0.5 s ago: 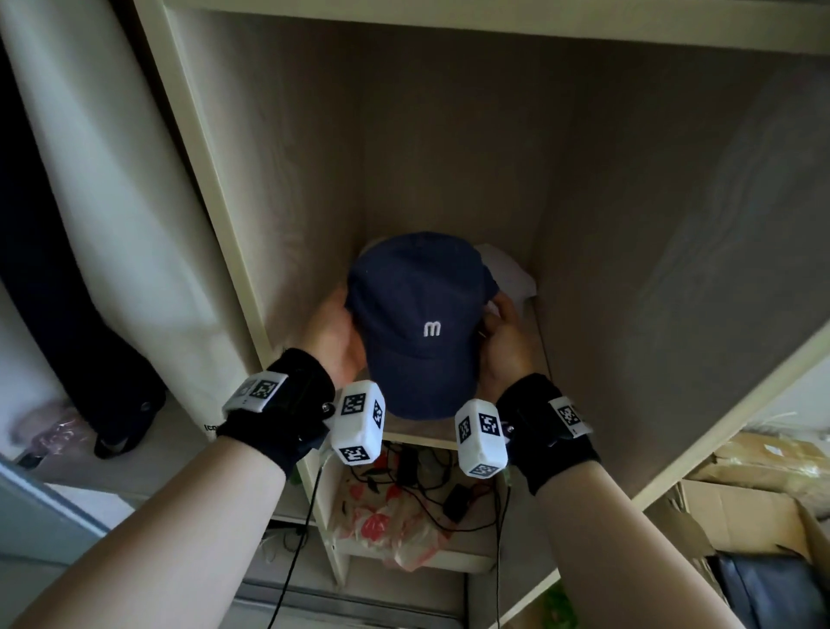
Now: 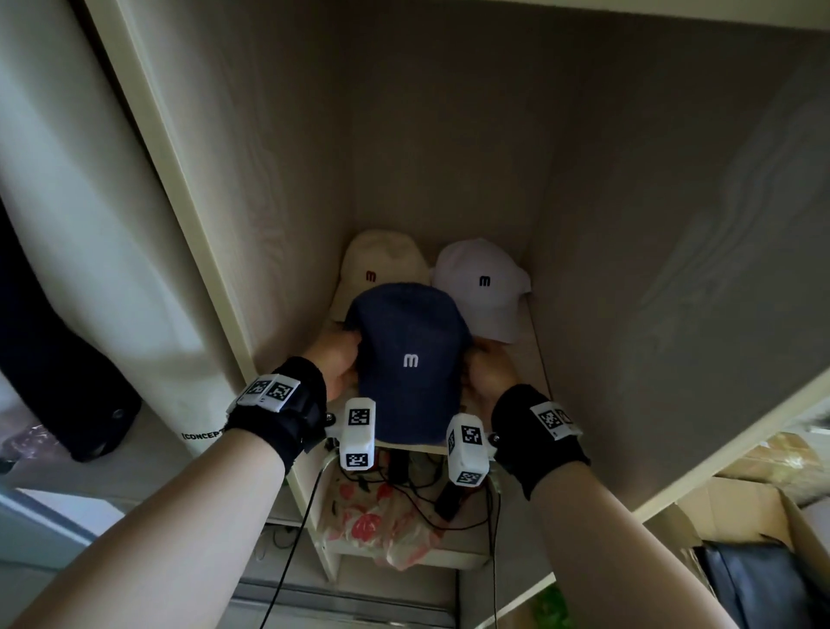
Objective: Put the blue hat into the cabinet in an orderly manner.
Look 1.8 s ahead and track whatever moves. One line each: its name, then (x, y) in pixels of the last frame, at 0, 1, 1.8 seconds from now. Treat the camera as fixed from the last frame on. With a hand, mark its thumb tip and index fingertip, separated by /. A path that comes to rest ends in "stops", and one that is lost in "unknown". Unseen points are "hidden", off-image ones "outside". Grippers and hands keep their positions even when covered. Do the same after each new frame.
navy blue baseball cap: (409, 359) (338, 338) (338, 312)
left hand: (359, 335)/(376, 337) (269, 338)/(295, 291) (259, 320)/(282, 325)
right hand: (464, 358)/(453, 358) (406, 332)/(393, 321) (401, 329)/(390, 329)

